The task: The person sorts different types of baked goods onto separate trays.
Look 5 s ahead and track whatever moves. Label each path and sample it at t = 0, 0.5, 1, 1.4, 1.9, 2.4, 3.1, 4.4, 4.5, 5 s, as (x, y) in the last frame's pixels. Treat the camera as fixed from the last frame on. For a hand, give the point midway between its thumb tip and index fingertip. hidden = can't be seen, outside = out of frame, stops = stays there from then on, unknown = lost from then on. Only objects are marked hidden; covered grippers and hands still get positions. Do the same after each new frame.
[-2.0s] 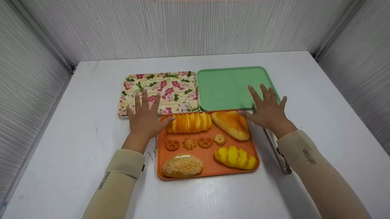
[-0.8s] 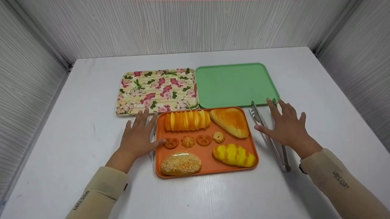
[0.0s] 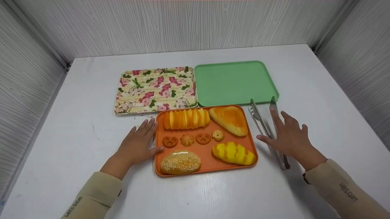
metal tongs: (270, 130) (270, 130) (269, 129) (267, 129) (270, 129) (271, 125) (261, 118) (245, 125) stops
right hand: (262, 119) (264, 123) (268, 124) (269, 124) (271, 122) (272, 119) (265, 117) (253, 127) stops

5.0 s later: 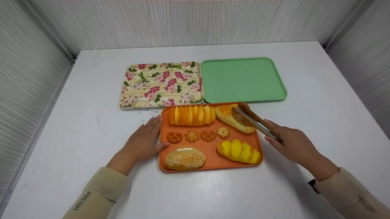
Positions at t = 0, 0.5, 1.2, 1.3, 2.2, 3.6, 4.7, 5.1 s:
metal tongs: (260, 124) (267, 110) (273, 79) (275, 77) (276, 71) (275, 68) (237, 99) (231, 110)
triangular golden bread: (236, 117) (240, 104) (253, 73) (255, 71) (261, 67) stops
right hand: (262, 128) (269, 116) (277, 83) (278, 81) (277, 74) (276, 70) (240, 100) (234, 109)

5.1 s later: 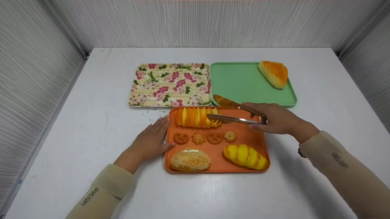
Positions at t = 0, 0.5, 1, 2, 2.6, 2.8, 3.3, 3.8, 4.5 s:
metal tongs: (239, 114) (235, 117) (233, 118) (249, 97) (265, 88) (269, 88) (273, 88) (274, 88) (278, 90)
orange ridged bread loaf: (199, 117) (199, 117) (198, 117) (218, 86) (241, 74) (248, 73) (255, 74) stops
right hand: (243, 113) (237, 117) (238, 118) (254, 102) (269, 93) (273, 93) (276, 92) (277, 91) (281, 92)

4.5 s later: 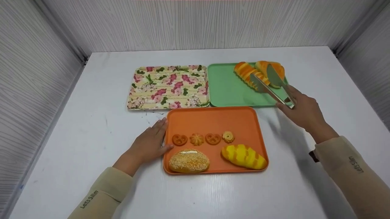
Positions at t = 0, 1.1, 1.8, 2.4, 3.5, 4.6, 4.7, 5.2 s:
metal tongs: (275, 89) (270, 125) (271, 150) (271, 156) (279, 112) (256, 80) (254, 80) (243, 77)
yellow striped bread roll: (244, 156) (244, 156) (244, 156) (244, 156) (252, 109) (240, 78) (239, 78) (231, 75)
right hand: (278, 92) (273, 128) (274, 149) (274, 156) (284, 117) (261, 85) (258, 84) (248, 81)

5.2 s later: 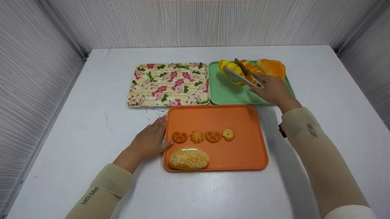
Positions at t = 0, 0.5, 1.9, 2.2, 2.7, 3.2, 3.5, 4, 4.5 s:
metal tongs: (244, 75) (240, 75) (236, 78) (229, 95) (220, 122) (214, 143) (215, 149) (214, 153) (225, 131)
oval sesame bun: (188, 159) (188, 159) (188, 159) (188, 159) (188, 159) (188, 159) (188, 159) (189, 158) (198, 133)
right hand: (249, 79) (244, 78) (241, 82) (235, 96) (225, 122) (220, 141) (221, 146) (220, 150) (231, 131)

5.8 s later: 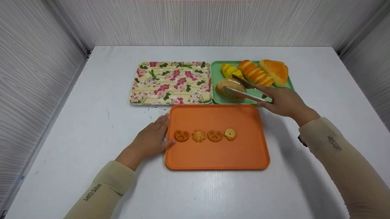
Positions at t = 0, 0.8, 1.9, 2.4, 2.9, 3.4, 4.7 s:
metal tongs: (248, 91) (250, 89) (251, 125) (251, 130) (250, 130) (250, 128) (216, 87)
small round swirl cookie: (230, 134) (230, 134) (230, 134) (230, 134) (230, 134) (229, 131) (204, 85)
right hand: (253, 93) (255, 91) (255, 125) (255, 128) (256, 129) (255, 127) (220, 89)

